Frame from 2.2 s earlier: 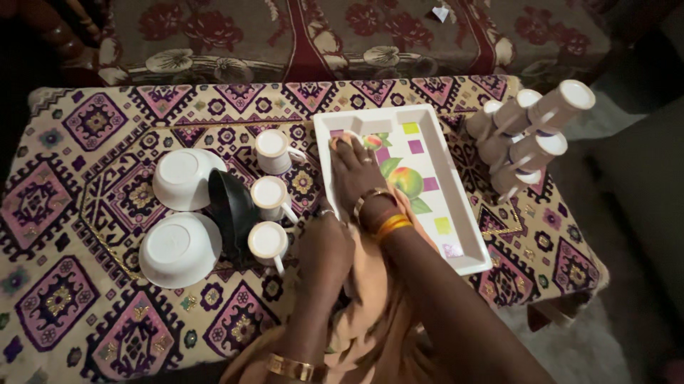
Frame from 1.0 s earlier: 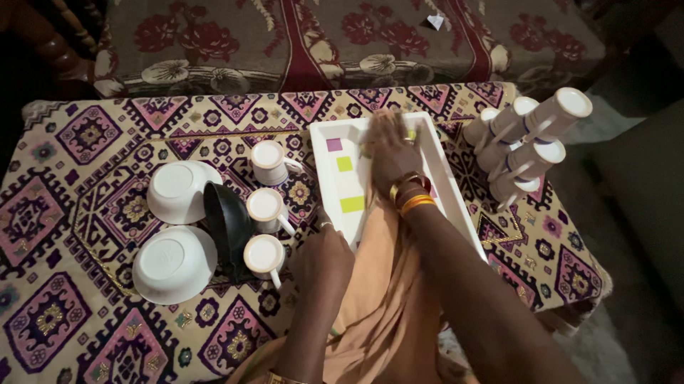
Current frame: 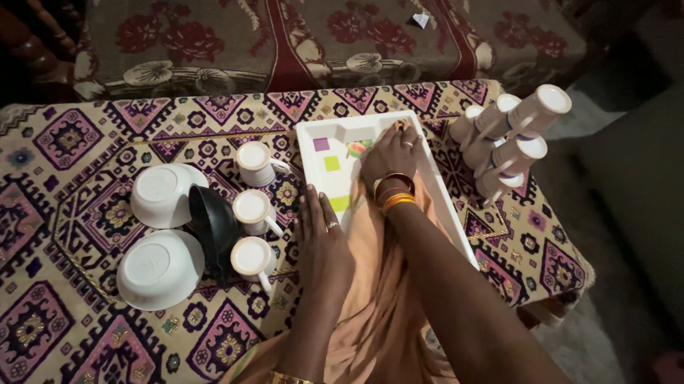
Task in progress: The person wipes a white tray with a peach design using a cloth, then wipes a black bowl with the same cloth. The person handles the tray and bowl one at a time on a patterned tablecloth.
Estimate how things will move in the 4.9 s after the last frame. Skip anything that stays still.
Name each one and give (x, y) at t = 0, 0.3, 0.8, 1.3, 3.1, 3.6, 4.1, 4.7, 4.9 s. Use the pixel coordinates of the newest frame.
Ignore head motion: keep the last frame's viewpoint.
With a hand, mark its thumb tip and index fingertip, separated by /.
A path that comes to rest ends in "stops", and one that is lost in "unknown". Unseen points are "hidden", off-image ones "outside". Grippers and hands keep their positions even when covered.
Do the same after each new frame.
peach-orange cloth: (381, 273) (380, 275) (381, 273) (376, 279) (376, 306) (412, 364) (376, 314) (376, 324) (376, 334)
right hand: (375, 148)/(398, 124) (364, 152)/(374, 142) (370, 150)/(381, 121) (324, 161)/(315, 136) (377, 246)/(414, 200) (480, 331)/(491, 283) (353, 198)/(348, 168) (361, 221)/(349, 188) (355, 264)/(336, 245)

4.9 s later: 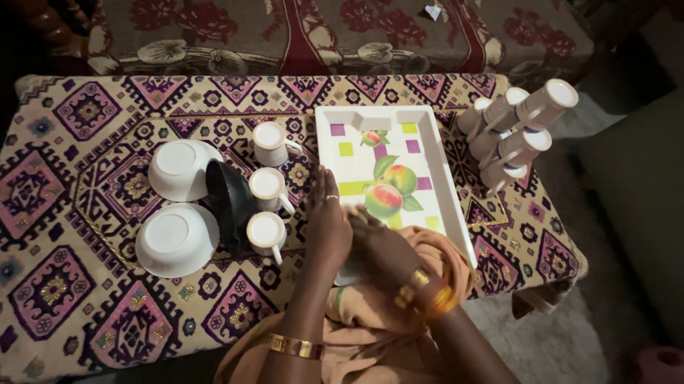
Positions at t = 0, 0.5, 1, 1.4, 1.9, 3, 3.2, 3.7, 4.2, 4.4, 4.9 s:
peach-orange cloth: (379, 309) (373, 327) (372, 320) (370, 318) (368, 319) (371, 320) (364, 325) (375, 315) (393, 319) (394, 310) (403, 269)
left hand: (335, 214)/(325, 170) (333, 213)/(325, 170) (327, 208)/(314, 168) (328, 206)/(315, 167) (330, 207)/(314, 166) (328, 208)/(314, 166) (327, 206)/(316, 168) (327, 205)/(316, 167) (369, 224)/(348, 178) (391, 243)/(366, 199) (387, 240)/(367, 197)
right hand: (361, 243)/(344, 225) (372, 278)/(353, 253) (373, 280)/(364, 255) (374, 276)/(367, 249) (373, 271)/(360, 249) (370, 282)/(356, 263) (374, 278)/(362, 260) (397, 260)/(381, 246) (415, 259)/(415, 233) (400, 234)/(397, 186) (397, 156)/(404, 118)

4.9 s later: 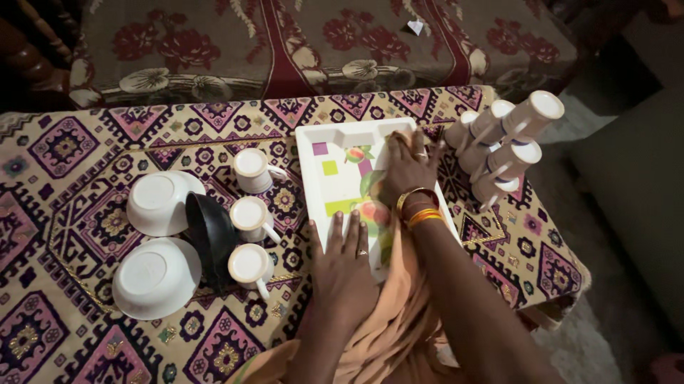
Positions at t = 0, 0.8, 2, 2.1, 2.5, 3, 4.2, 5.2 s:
left hand: (383, 267)/(360, 223) (377, 265)/(358, 220) (370, 266)/(359, 221) (368, 266)/(358, 221) (368, 263)/(358, 221) (369, 260)/(358, 220) stops
right hand: (390, 176)/(396, 136) (360, 146)/(371, 115) (370, 146)/(375, 125) (376, 145)/(375, 123) (380, 146)/(375, 125) (364, 140)/(364, 120) (367, 144)/(369, 121) (368, 143)/(369, 119)

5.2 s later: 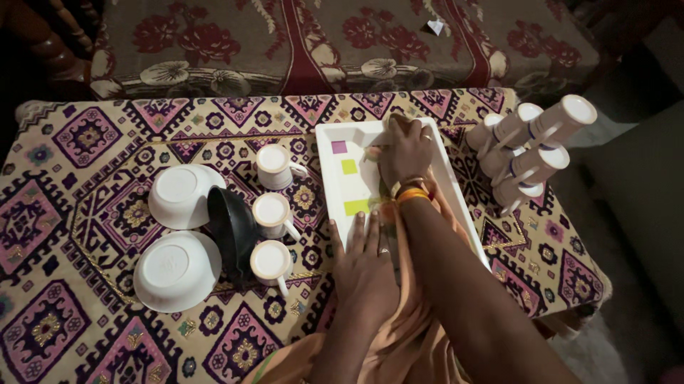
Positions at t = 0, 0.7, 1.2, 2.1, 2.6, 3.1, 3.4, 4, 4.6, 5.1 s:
left hand: (388, 261)/(377, 227) (389, 262)/(379, 227) (389, 262)/(379, 233) (388, 265)/(378, 237) (392, 263)/(380, 241) (387, 265)/(379, 241) (385, 265)/(379, 249) (388, 260)/(380, 242) (386, 266)/(376, 229) (388, 264)/(378, 225)
right hand: (387, 146)/(390, 122) (389, 146)/(394, 121) (369, 152)/(378, 124) (369, 153)/(378, 123) (385, 134)/(388, 126) (385, 130)/(383, 124) (373, 146)/(382, 127) (377, 140)/(380, 125) (364, 146)/(357, 123) (394, 159)/(397, 136)

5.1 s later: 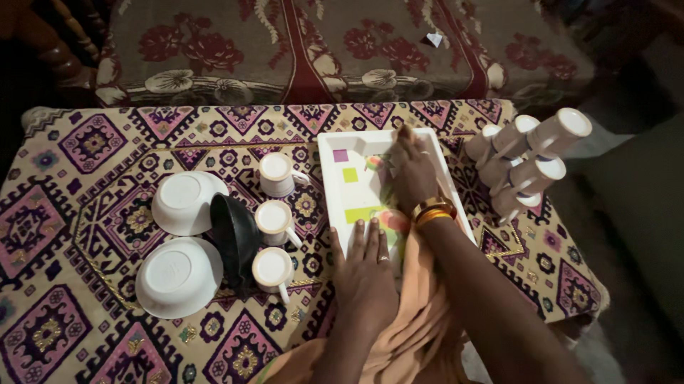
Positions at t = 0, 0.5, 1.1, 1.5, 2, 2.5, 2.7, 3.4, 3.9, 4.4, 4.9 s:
right hand: (393, 165)/(396, 143) (388, 162)/(401, 133) (393, 164)/(399, 145) (390, 162)/(398, 139) (397, 167)/(398, 150) (397, 166)/(398, 150) (399, 159)/(403, 149) (381, 161)/(396, 131) (394, 164)/(391, 133) (392, 157)/(392, 133) (381, 158)/(386, 135)

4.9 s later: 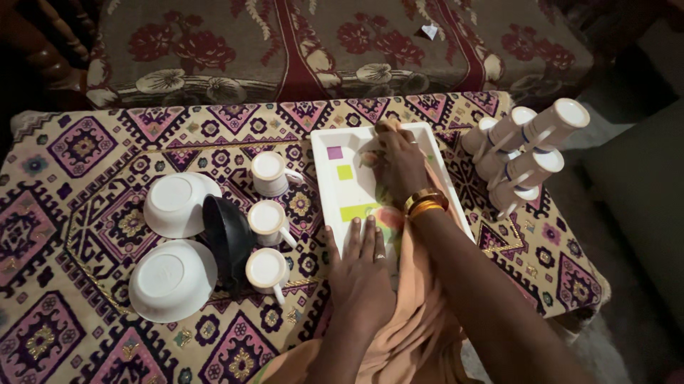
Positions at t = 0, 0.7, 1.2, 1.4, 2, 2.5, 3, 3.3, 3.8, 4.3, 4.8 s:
peach-orange cloth: (419, 294) (417, 291) (415, 292) (413, 292) (413, 298) (412, 297) (427, 283) stops
right hand: (377, 156)/(382, 133) (387, 151)/(387, 124) (382, 157)/(384, 122) (387, 152)/(395, 125) (384, 156)/(384, 127) (390, 153)/(405, 123) (421, 142)/(429, 131) (420, 121)/(425, 120) (436, 118)/(437, 121) (427, 124)/(431, 123) (423, 129)/(423, 126)

